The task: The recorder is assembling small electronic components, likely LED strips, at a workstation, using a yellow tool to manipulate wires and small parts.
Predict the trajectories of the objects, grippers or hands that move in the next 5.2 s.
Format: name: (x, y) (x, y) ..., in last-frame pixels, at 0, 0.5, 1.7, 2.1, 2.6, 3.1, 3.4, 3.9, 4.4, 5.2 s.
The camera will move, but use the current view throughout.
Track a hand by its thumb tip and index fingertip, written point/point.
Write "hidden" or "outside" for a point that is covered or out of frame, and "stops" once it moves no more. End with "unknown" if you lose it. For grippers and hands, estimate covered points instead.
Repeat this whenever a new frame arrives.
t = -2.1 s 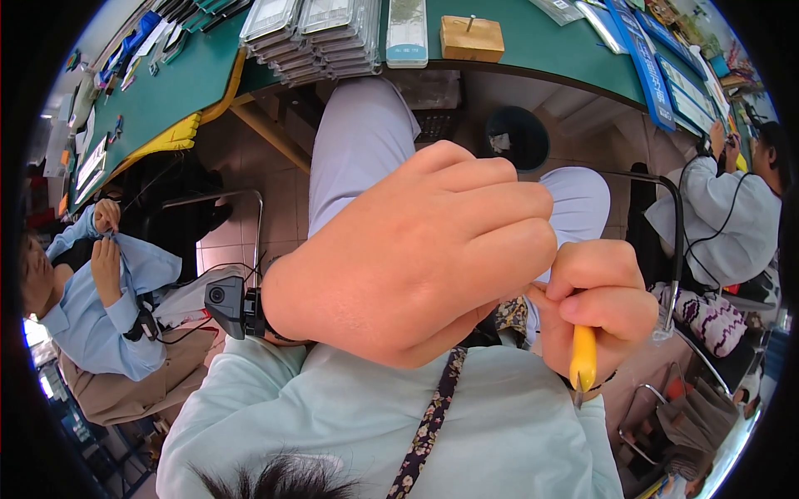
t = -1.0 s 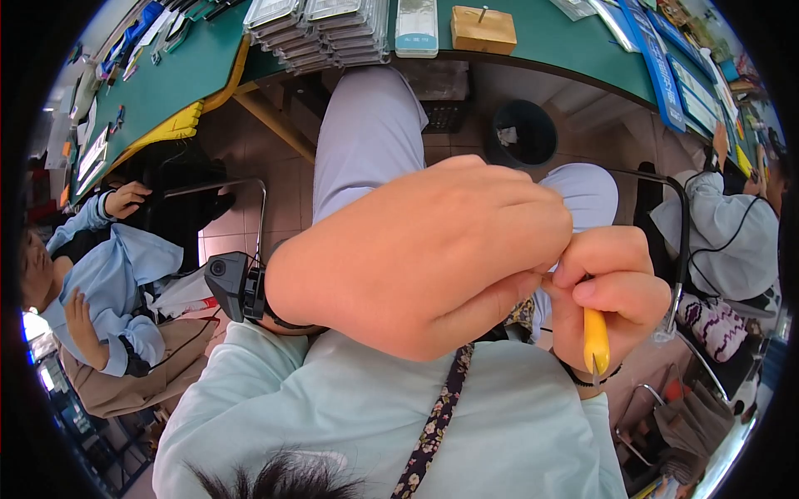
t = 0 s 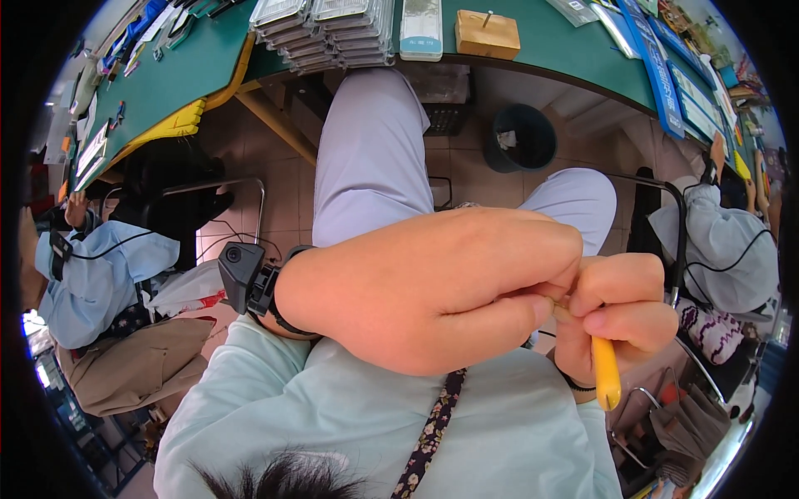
yellow utility knife: (605, 368) (641, 344) (650, 334) (646, 326) (650, 326) (651, 325) (651, 321) (656, 312) (660, 314) (654, 304)
thin yellow-green wire piece: (558, 306) (585, 285) (601, 292) (599, 289) (596, 294) (593, 295) (592, 296) (589, 297) (591, 304) (573, 316)
left hand: (515, 310)/(516, 305) (544, 285)/(559, 274) (550, 273)/(580, 269) (556, 284)/(582, 272) (545, 277)/(578, 281) (545, 281)/(574, 287) (542, 282)/(573, 291) (535, 286)/(568, 284) (536, 289)/(569, 281) (559, 315)/(556, 300)
right hand: (534, 339)/(584, 318) (580, 310)/(638, 301) (571, 290)/(603, 278) (569, 287)/(600, 276) (563, 298)/(605, 281) (559, 298)/(604, 280) (554, 304)/(605, 276) (557, 312)/(597, 284) (564, 307)/(601, 286) (570, 329)/(592, 302)

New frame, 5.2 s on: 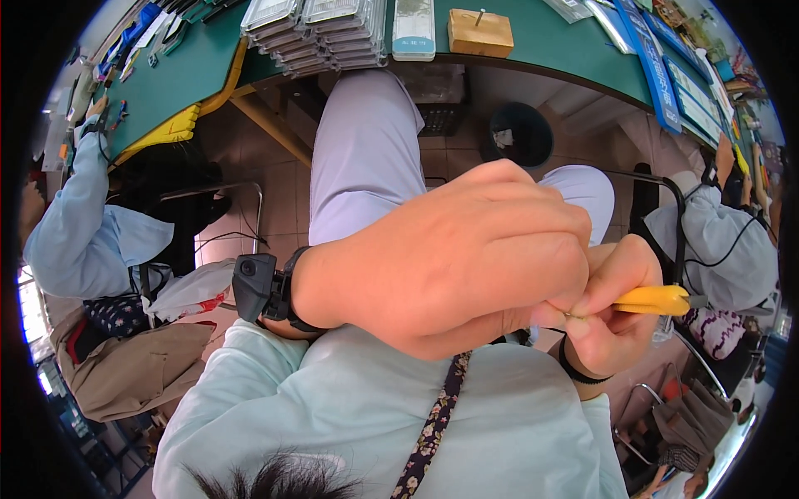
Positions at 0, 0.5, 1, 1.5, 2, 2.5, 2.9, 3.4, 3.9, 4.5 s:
yellow utility knife: (652, 301) (678, 303) (660, 331) (628, 331) (600, 323) (575, 327) (621, 325) (649, 301) (658, 297) (663, 303)
thin yellow-green wire piece: (568, 314) (558, 347) (578, 299) (573, 268) (562, 261) (559, 250) (570, 255) (575, 272) (581, 278) (595, 290)
left hand: (554, 314)/(551, 299) (520, 341)/(516, 332) (536, 299)/(536, 292) (533, 270)/(529, 265) (527, 266)/(530, 260) (521, 257)/(524, 256) (537, 262)/(536, 261) (550, 284)/(541, 280) (548, 292)/(550, 282) (538, 283)/(565, 278)
right hand: (566, 328)/(588, 300) (589, 313)/(628, 281) (564, 319)/(612, 278) (561, 270)/(589, 257) (533, 294)/(563, 253) (561, 248)/(571, 248) (555, 254)/(583, 248) (561, 273)/(590, 271) (574, 276)/(604, 265) (575, 301)/(604, 269)

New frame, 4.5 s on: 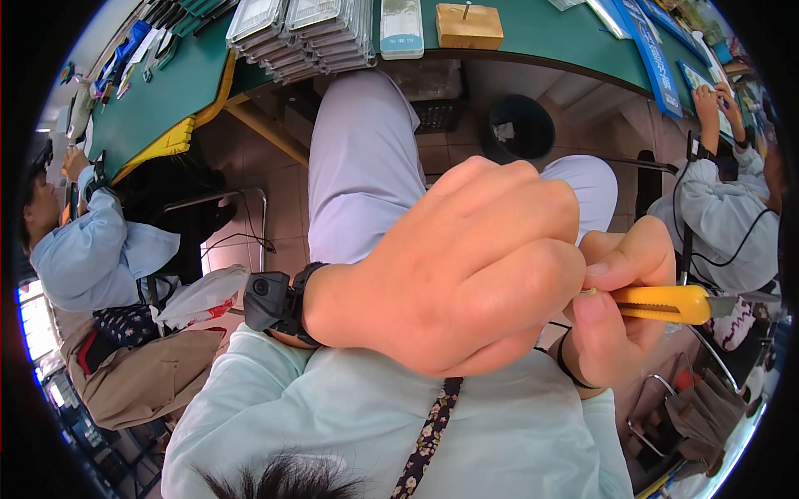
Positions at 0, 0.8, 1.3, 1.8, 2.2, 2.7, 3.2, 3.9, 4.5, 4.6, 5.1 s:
yellow utility knife: (663, 303) (665, 297) (660, 325) (635, 341) (661, 332) (645, 335) (650, 313) (657, 290) (662, 302) (663, 301) (652, 299)
thin yellow-green wire piece: (588, 291) (589, 308) (583, 312) (567, 291) (572, 320) (569, 300) (574, 284) (575, 295) (574, 298) (572, 301) (567, 292)
left hand: (529, 284)/(554, 280) (525, 298)/(554, 296) (537, 299)/(554, 297) (550, 309)/(535, 307) (536, 328)/(538, 332) (536, 315)/(541, 311) (527, 289)/(542, 287) (539, 297)/(553, 285) (544, 310)/(552, 297) (541, 314)/(547, 299) (536, 307)/(540, 291)
right hand: (568, 302)/(598, 267) (569, 314)/(605, 286) (559, 324)/(587, 298) (564, 297)/(577, 284) (580, 292)/(615, 264) (563, 316)/(590, 283) (554, 302)/(589, 263) (569, 304)/(596, 269) (574, 306)/(605, 269) (573, 307)/(606, 267) (561, 305)/(594, 267)

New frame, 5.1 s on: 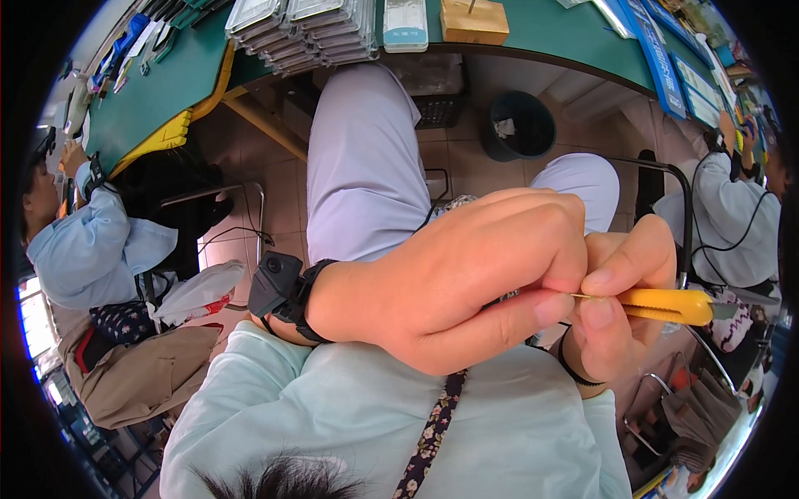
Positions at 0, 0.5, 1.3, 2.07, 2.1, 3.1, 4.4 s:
yellow utility knife: (665, 304) (647, 332) (609, 313) (620, 344) (623, 345) (658, 312) (666, 291)
thin yellow-green wire piece: (581, 296) (577, 279) (561, 251) (565, 264) (566, 266) (583, 273) hidden
left hand: (548, 310)/(552, 294) (542, 290)/(538, 286) (541, 261)/(526, 266) (554, 273)/(531, 277) (553, 274)/(531, 278) (542, 291)/(543, 284) (539, 277)/(565, 270)
right hand: (574, 309)/(609, 271) (567, 282)/(589, 262) (545, 279)/(573, 256) (565, 272)/(585, 261) (565, 273)/(584, 262) (568, 285)/(609, 252) (570, 299)/(605, 266)

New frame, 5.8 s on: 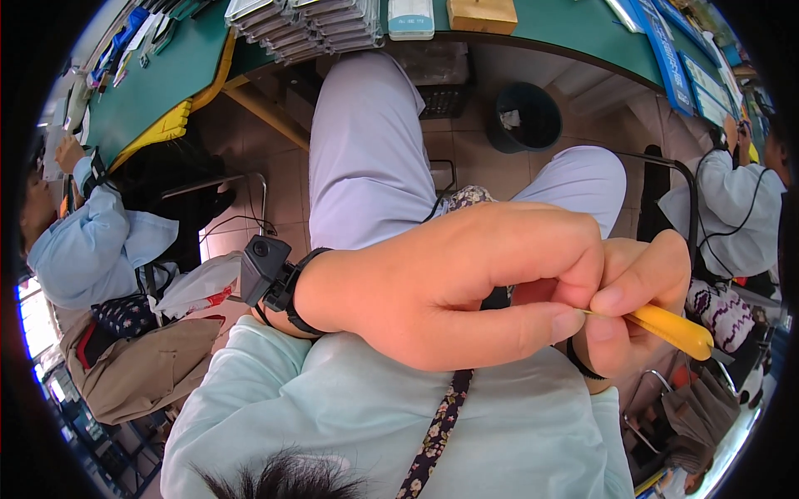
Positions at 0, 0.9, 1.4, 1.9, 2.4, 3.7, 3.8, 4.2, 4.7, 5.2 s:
yellow utility knife: (670, 329) (675, 309) (634, 309) (607, 326) (637, 367) (652, 321) (653, 311) (667, 277) (672, 260) (654, 260)
thin yellow-green wire piece: (584, 312) (590, 297) (571, 268) (567, 260) (581, 296) (588, 280) (589, 271) (599, 270) (606, 265) (581, 260)
left hand: (545, 330)/(554, 312) (549, 314)/(548, 304) (547, 282)/(536, 277) (545, 272)/(525, 267) (569, 306)/(551, 321) (553, 301)/(543, 294) (551, 284)/(550, 278) (553, 259)/(579, 257) (568, 258)/(587, 251) (552, 262)/(567, 252)
right hand: (580, 317)/(602, 294) (584, 316)/(627, 264) (561, 271)/(583, 260) (545, 289)/(575, 273) (553, 317)/(583, 303) (570, 286)/(603, 265) (572, 278)/(604, 257) (594, 280)/(615, 257) (605, 282)/(619, 247) (583, 271)/(600, 252)

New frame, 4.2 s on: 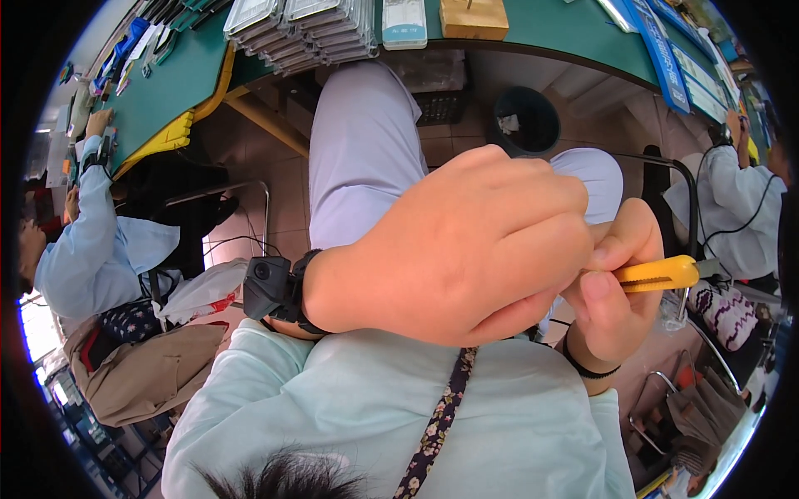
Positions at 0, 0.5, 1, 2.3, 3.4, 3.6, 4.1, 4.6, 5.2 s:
yellow utility knife: (657, 274) (660, 257) (642, 258) (665, 302) (645, 330) (636, 327) (696, 296) (644, 324) (650, 314)
thin yellow-green wire piece: (587, 269) (592, 264) (568, 260) hidden (570, 295) (567, 285) (543, 253) (567, 282) (571, 278)
left hand: (542, 260)/(564, 257) (555, 259)/(572, 251) (540, 263)/(552, 252) (545, 324)/(542, 317) (536, 309)/(524, 302) (542, 301)/(521, 288) (534, 264)/(503, 271) (549, 287)/(527, 293) (543, 292)/(528, 280)
right hand: (582, 280)/(602, 256) (592, 281)/(606, 246) (570, 271)/(587, 252) (587, 292)/(617, 263) (565, 302)/(586, 282) (555, 285)/(581, 270) (653, 259)/(684, 245) (560, 285)/(585, 265) (556, 288)/(592, 261)

